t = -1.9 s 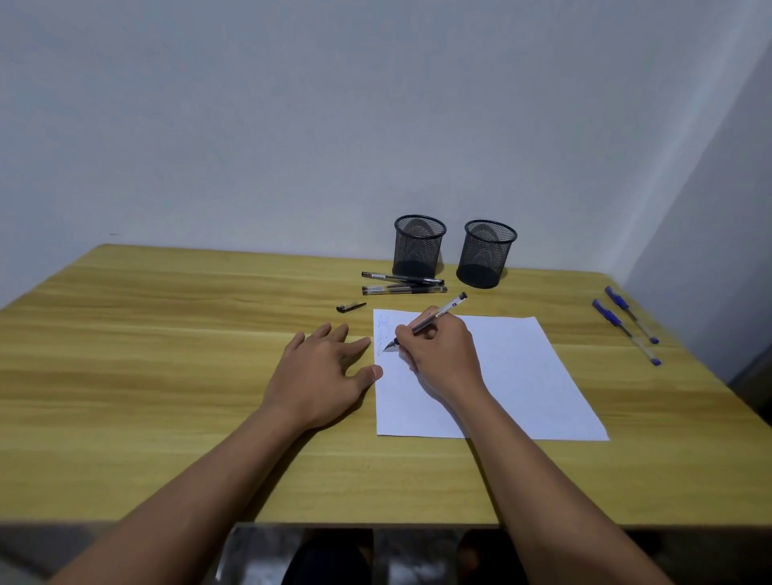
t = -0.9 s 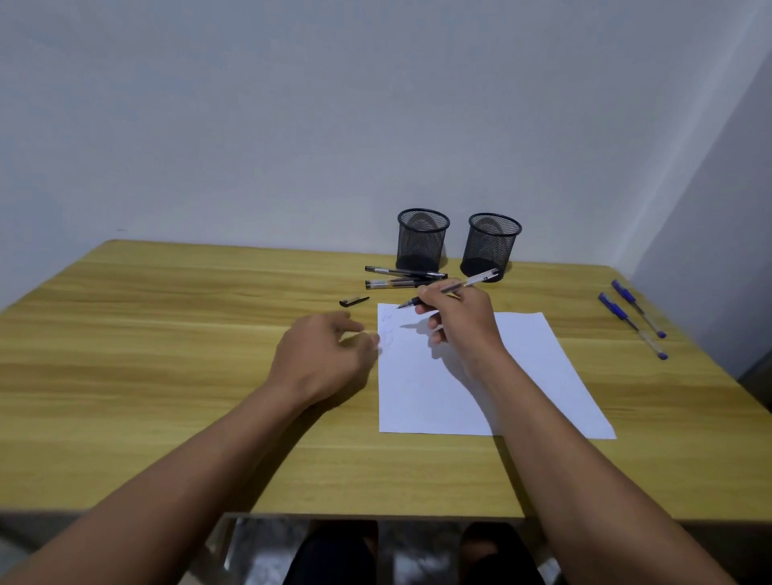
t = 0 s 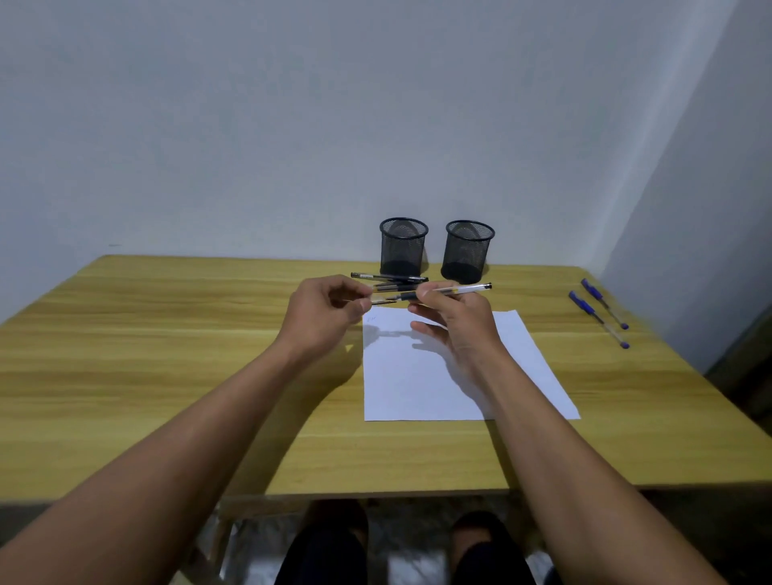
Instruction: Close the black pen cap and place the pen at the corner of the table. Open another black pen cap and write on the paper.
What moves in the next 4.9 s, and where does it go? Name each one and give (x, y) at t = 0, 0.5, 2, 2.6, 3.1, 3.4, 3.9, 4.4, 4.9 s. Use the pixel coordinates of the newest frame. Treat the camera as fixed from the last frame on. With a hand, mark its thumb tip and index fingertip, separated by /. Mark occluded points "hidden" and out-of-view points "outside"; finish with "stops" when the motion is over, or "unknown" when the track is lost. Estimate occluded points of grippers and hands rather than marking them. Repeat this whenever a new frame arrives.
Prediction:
black gel pen: (439, 292) (450, 288) (583, 301) (584, 316) stops
black pen with labeled barrel: (388, 277) (388, 277) (388, 277) (388, 277) (388, 277) (388, 277) (394, 276) (385, 255) (441, 262)
black pen cap: (376, 303) (400, 294) (557, 280) (563, 299) stops
clear and black pen cap: (416, 280) (416, 280) (416, 280) (416, 280) (416, 280) (416, 280) (411, 282) (405, 285) (398, 289)
left hand: (367, 303)/(370, 297) (392, 295)/(394, 288) (542, 285)/(530, 272) (565, 315)/(546, 289) (508, 296)/(501, 278) (400, 277)/(405, 276) (360, 272)/(366, 270) (361, 246)/(370, 238) (390, 266)/(397, 268)
right hand: (419, 293)/(416, 292) (426, 286)/(424, 286) (610, 317)/(598, 321) (608, 318)/(606, 325) (556, 288)/(551, 282) (457, 284)/(455, 271) (435, 282)/(426, 284) (409, 268)/(412, 276) (421, 276)/(424, 270)

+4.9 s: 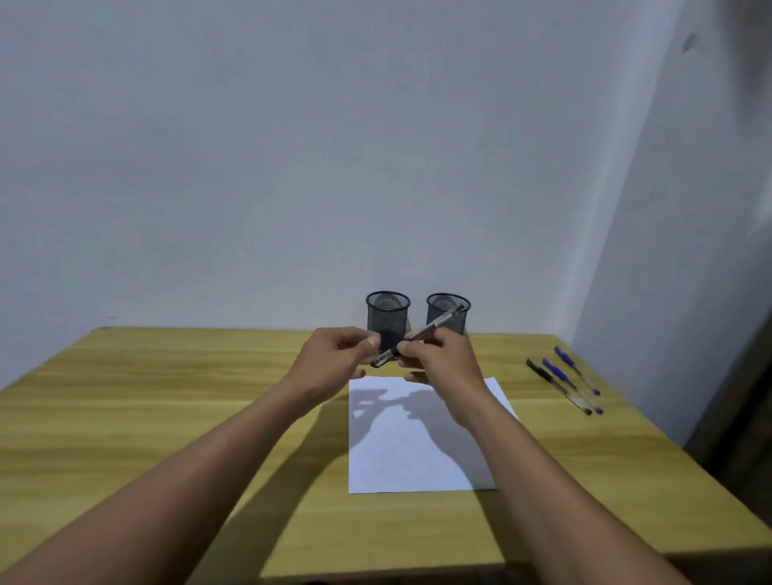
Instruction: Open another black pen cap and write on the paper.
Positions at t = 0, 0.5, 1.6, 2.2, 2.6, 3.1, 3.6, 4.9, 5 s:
black pen with labeled barrel: (420, 334) (411, 337) (394, 372) (392, 396) (394, 396) (399, 394) (407, 385) (433, 348) (433, 347)
clear and black pen cap: (381, 359) (366, 343) (326, 384) (325, 387) (325, 387) (325, 387) (325, 387) (387, 355) (389, 355)
left hand: (374, 339)/(380, 340) (362, 347)/(365, 337) (321, 385)/(323, 376) (354, 442)/(344, 414) (354, 443)/(344, 412) (354, 443)/(343, 412) (356, 445)/(344, 415) (378, 360)/(378, 354) (380, 359)/(380, 351)
right hand: (401, 347)/(405, 342) (381, 337)/(380, 336) (380, 367)/(375, 385) (369, 403)/(371, 410) (372, 405)/(373, 413) (380, 402)/(381, 412) (385, 393)/(385, 403) (409, 346)/(411, 347) (406, 347)/(409, 348)

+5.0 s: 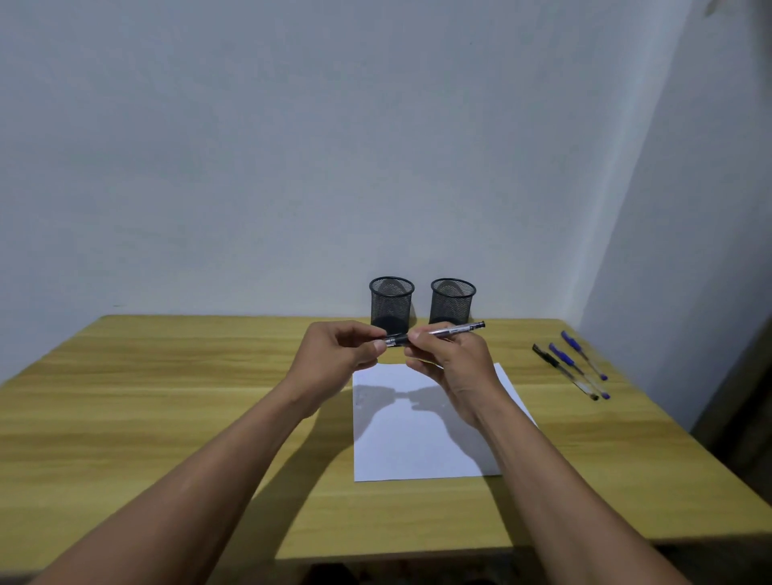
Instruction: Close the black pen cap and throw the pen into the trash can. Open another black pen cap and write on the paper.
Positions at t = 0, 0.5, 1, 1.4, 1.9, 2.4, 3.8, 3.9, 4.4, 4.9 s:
black pen with labeled barrel: (435, 334) (435, 331) (413, 337) (441, 339) (648, 400) outside hidden hidden hidden hidden
clear and black pen cap: (391, 341) (390, 340) (384, 334) (409, 334) (607, 381) (752, 495) hidden hidden hidden hidden
left hand: (382, 345)/(382, 338) (381, 344)/(385, 336) (377, 332)/(382, 325) (401, 331)/(400, 319) (590, 390)/(582, 380) (729, 484)/(702, 438) (730, 495)/(692, 439) (734, 490)/(687, 434) (562, 380)/(539, 357) (380, 344)/(374, 340)
right hand: (409, 334)/(412, 335) (408, 334)/(410, 334) (427, 342)/(426, 338) (454, 344)/(449, 341) (664, 407)/(660, 406) outside outside outside (655, 396)/(657, 392) (435, 346)/(437, 337)

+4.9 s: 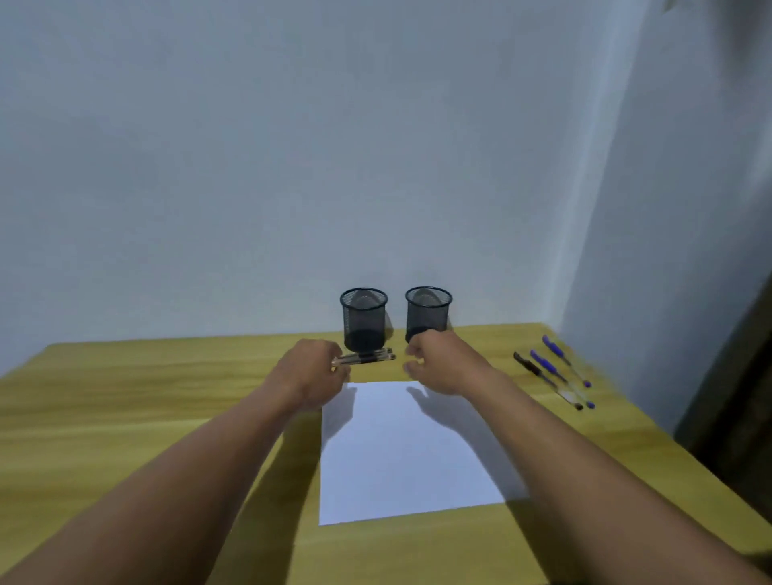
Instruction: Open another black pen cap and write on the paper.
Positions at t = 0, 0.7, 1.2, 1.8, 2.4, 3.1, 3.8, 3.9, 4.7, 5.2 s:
black pen with clear barrel: (364, 359) (352, 369) (357, 324) (412, 318) (395, 323) (389, 351) (377, 389) (379, 397) (372, 408) (380, 404)
black pen cap: hidden hidden (383, 340) (362, 329) (346, 333) (310, 365) (296, 401) stops
left hand: (346, 363)/(341, 358) (313, 363)/(324, 359) (333, 305)/(340, 292) (352, 332)/(358, 333) (337, 336)/(342, 331) (302, 369)/(306, 364) (293, 413)/(290, 393) (303, 427)/(299, 410) (318, 450)/(309, 423) (317, 451)/(308, 424)
right hand: (406, 361)/(409, 350) (384, 358)/(376, 361) (379, 339)/(378, 339) (372, 328)/(372, 327) (359, 322)/(357, 330) (357, 357)/(358, 366) (341, 400)/(341, 414) (342, 409)/(344, 423) (337, 422)/(340, 436) (346, 417)/(348, 433)

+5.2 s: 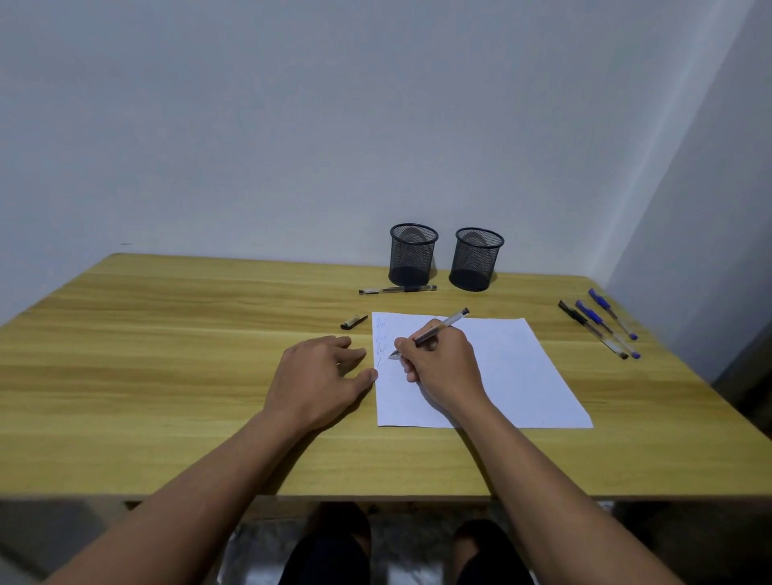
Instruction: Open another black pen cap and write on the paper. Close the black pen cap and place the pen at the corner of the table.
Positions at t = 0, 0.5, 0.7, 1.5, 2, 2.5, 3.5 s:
black pen with clear barrel: (429, 334) (434, 326) (433, 311) (443, 289) (460, 275) (455, 259) (582, 305)
black pen cap: (353, 322) (353, 322) (353, 322) (370, 305) (409, 282) (411, 265) (553, 288)
left hand: (375, 366)/(364, 343) (374, 367)/(363, 345) (364, 350)/(361, 345) (358, 303)/(362, 302) (399, 281)/(407, 279) (397, 266)/(404, 265) (527, 294)/(515, 277)
right hand: (402, 339)/(404, 354) (406, 331)/(408, 340) (408, 314)/(408, 323) (417, 288)/(415, 290) (430, 273)/(433, 273) (446, 256)/(447, 252) (598, 316)/(590, 316)

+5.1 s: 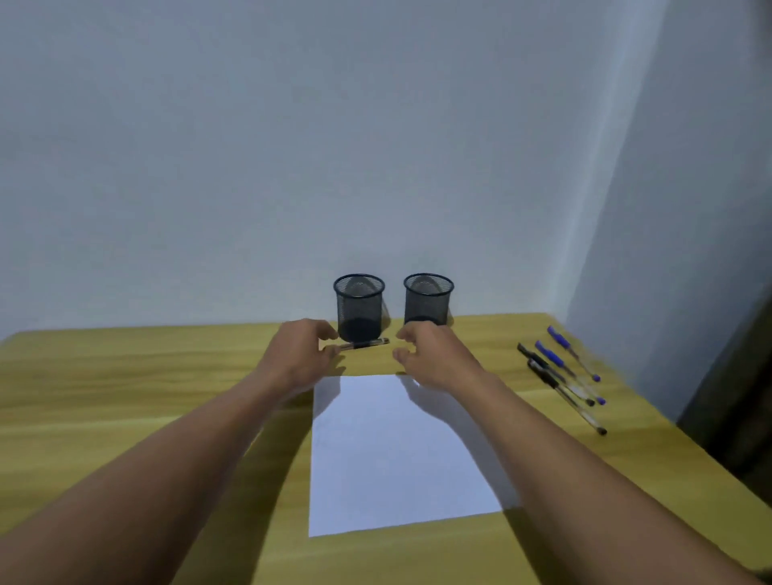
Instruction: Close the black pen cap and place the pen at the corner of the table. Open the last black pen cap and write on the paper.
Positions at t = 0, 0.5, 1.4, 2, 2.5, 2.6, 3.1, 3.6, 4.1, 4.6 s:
black gel pen: (358, 345) (346, 348) (405, 326) (394, 337) (407, 358) (391, 371) (367, 400) (354, 427) (359, 423) (370, 415)
black pen cap: (378, 341) (376, 344) (356, 348) (337, 350) (283, 375) (284, 383) (278, 398) (273, 404) stops
left hand: (336, 344)/(334, 333) (304, 353)/(314, 344) (348, 358)/(354, 347) (329, 351)/(334, 352) (274, 378)/(279, 376) (279, 386)/(282, 380) (282, 401)/(280, 384) (310, 476)/(298, 438) (308, 475)/(296, 430) (308, 479)/(297, 430)
right hand: (397, 350)/(399, 336) (379, 347)/(376, 335) (379, 337)/(380, 333) (350, 347)/(349, 347) (374, 368)/(372, 372) (361, 383)/(359, 388) (340, 410)/(336, 417) (320, 440)/(328, 451) (330, 436)/(339, 448) (344, 426)/(353, 438)

